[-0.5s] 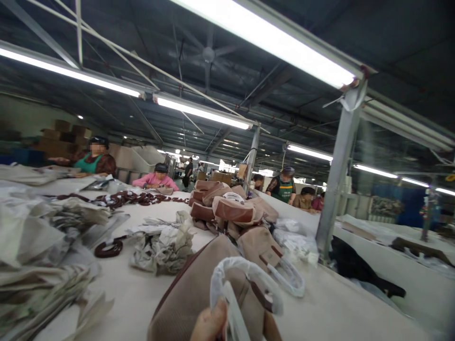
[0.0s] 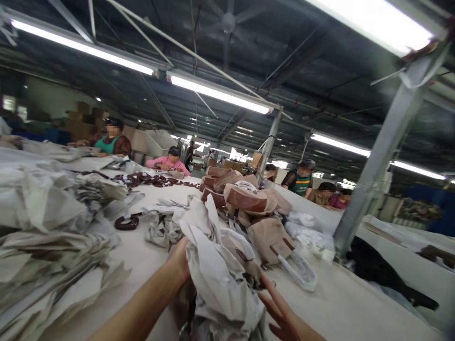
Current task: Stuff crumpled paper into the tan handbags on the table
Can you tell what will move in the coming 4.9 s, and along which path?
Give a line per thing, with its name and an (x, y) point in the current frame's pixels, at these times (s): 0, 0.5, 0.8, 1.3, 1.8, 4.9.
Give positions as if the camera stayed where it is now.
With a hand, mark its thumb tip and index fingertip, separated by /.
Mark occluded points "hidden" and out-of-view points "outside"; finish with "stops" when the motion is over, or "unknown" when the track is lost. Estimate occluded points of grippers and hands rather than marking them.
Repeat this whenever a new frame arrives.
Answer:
tan handbag with wrapped handles: hidden (187, 249) (184, 244) (222, 244) (206, 256) (199, 280)
white crumpled paper wad: (217, 275) (207, 242) (206, 239) (206, 256) hidden hidden
right hand: (269, 319)/(259, 275) (208, 254)/(228, 216) (210, 251)/(205, 231) (229, 270)/(218, 263) unknown

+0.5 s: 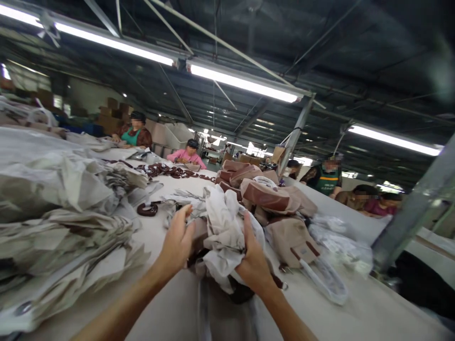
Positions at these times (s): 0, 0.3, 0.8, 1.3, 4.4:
tan handbag with wrapped handles: (203, 242) (200, 236) (239, 241) (221, 250) (214, 274)
white crumpled paper wad: (224, 237) (223, 233) (222, 251) hidden hidden
left hand: (194, 224)/(195, 211) (196, 266)/(194, 256) (211, 265)/(201, 282) (217, 299)/(205, 295) (184, 256)/(205, 229)
right hand: (224, 250)/(246, 212) (227, 247)/(222, 226) (247, 269)/(235, 260) unknown

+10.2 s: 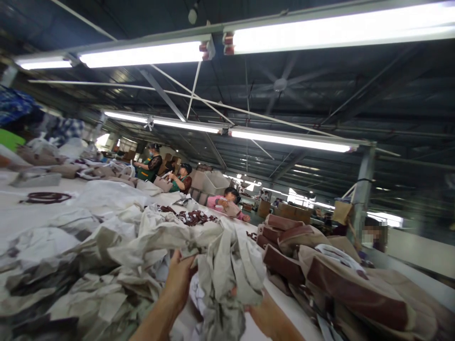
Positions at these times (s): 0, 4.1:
grey crumpled paper wad: (226, 277) outside
left hand: (201, 257)/(195, 240) outside
right hand: (229, 290)/(226, 278) outside

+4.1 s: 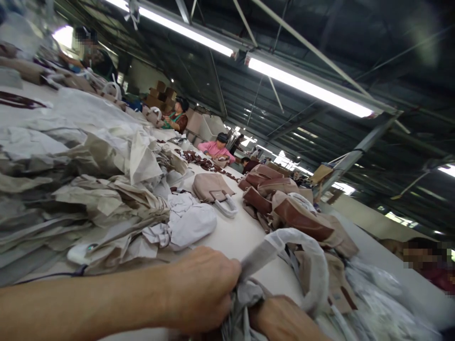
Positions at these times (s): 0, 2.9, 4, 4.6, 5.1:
tan handbag with wrapped handles: (263, 317) (224, 288) (229, 295) (247, 302) (246, 305)
grey crumpled paper wad: (242, 308) hidden (266, 319) outside (240, 310)
right hand: (239, 327)/(235, 325) (275, 326)/(261, 312) (293, 277)/(289, 283) outside unknown

